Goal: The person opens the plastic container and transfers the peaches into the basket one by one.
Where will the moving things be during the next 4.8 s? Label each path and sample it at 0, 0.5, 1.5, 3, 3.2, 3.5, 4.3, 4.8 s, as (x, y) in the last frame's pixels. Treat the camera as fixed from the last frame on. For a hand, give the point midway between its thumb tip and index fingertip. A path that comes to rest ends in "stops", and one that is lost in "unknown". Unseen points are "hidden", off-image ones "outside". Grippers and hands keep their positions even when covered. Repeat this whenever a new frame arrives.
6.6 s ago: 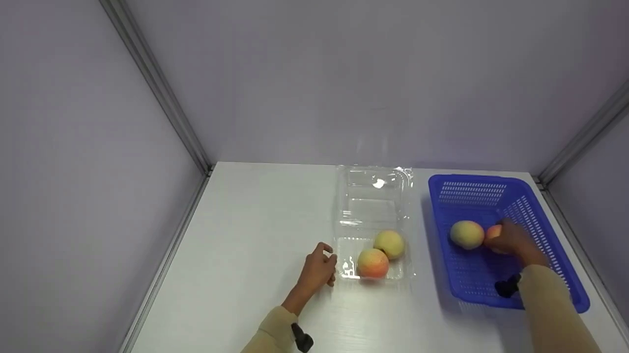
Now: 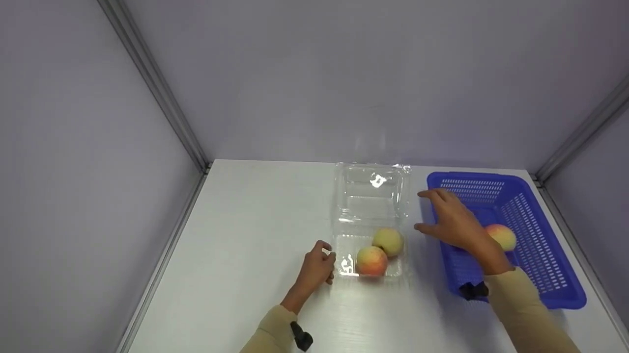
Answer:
right hand: (417, 209) (408, 210) (394, 217) (383, 237) (382, 238) (382, 238) (379, 241) (378, 244)

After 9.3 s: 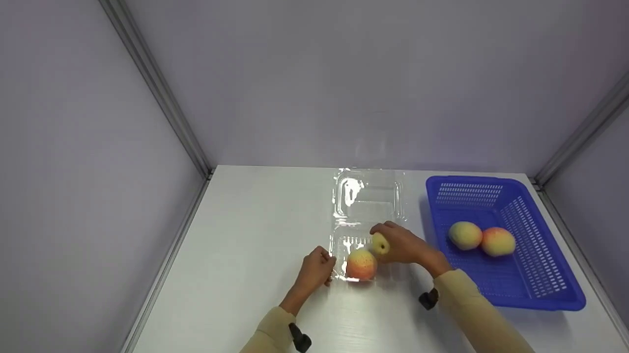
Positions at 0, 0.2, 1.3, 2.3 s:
pale yellow peach: (381, 244) (382, 242) (402, 227) (428, 215)
right hand: (375, 244) (377, 243) (394, 228) (418, 217)

